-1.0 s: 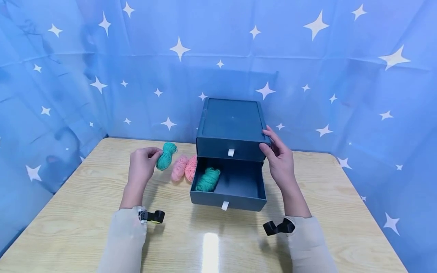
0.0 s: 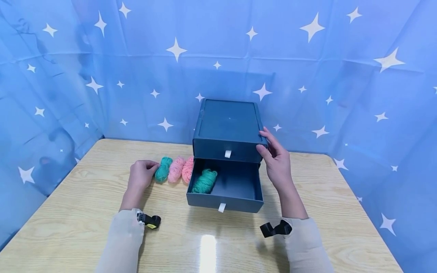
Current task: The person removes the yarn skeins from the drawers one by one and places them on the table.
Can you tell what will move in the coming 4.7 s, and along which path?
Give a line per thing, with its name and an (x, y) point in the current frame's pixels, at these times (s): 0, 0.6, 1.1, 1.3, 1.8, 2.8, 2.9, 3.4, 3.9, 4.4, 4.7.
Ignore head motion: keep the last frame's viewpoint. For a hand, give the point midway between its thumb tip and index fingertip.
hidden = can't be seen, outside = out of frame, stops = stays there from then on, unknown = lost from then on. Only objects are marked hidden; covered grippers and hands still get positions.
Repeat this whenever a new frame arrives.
green yarn skein: (205, 182) (205, 182) (205, 182) (205, 182) (209, 182) (188, 171) (180, 167) (162, 160) (153, 157) (153, 164) (154, 167)
left hand: (163, 164) (173, 151) (205, 169) (212, 174) (214, 184) (193, 164) (185, 160) (163, 152) (154, 153) (154, 159) (154, 162)

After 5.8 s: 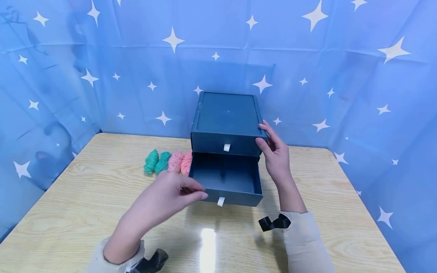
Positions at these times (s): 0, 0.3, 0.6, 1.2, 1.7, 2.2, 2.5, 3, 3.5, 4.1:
dark blue middle drawer: (224, 184) (224, 184) (223, 183) (225, 181) (225, 174) (224, 168) (225, 163) stops
left hand: (212, 197) (225, 211) (226, 212) (225, 203) (225, 191) (225, 176) (226, 169) (228, 166) (227, 183) (222, 184)

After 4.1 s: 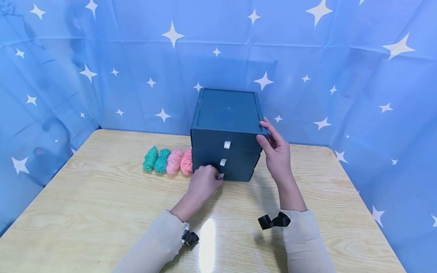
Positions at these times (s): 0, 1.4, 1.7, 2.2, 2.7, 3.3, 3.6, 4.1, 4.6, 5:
dark blue bottom drawer: (224, 175) (221, 194) stops
thick peach yarn skein: hidden (234, 194) (234, 194) (234, 194) (236, 195) (237, 196) (237, 196) (233, 190) (215, 173) (185, 159)
left hand: (222, 182) (216, 215) (222, 216) (235, 189) (242, 190) (242, 193) (240, 191) (239, 181) (219, 164) (186, 149)

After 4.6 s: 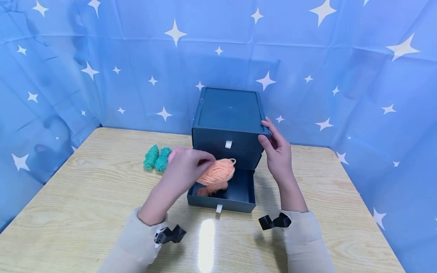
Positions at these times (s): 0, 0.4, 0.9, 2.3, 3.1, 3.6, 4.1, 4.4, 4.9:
thick peach yarn skein: (216, 172) (186, 158) (150, 142) (141, 155) stops
left hand: (221, 164) (188, 148) (148, 133) (142, 149) (181, 149) (213, 172) (220, 186) stops

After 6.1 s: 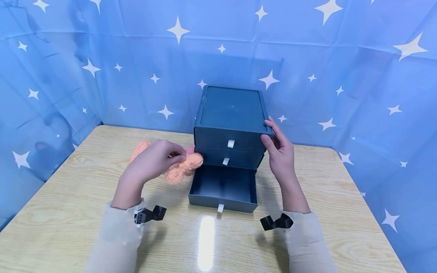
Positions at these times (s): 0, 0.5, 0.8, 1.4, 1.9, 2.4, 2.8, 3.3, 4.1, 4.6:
slim peach yarn skein with pinched middle: (184, 168) (164, 155) (153, 153) (126, 141) (125, 151) (128, 155) stops
left hand: (189, 162) (167, 147) (155, 145) (130, 135) (127, 144) (132, 150) (132, 149) (159, 160) (219, 221) (221, 210)

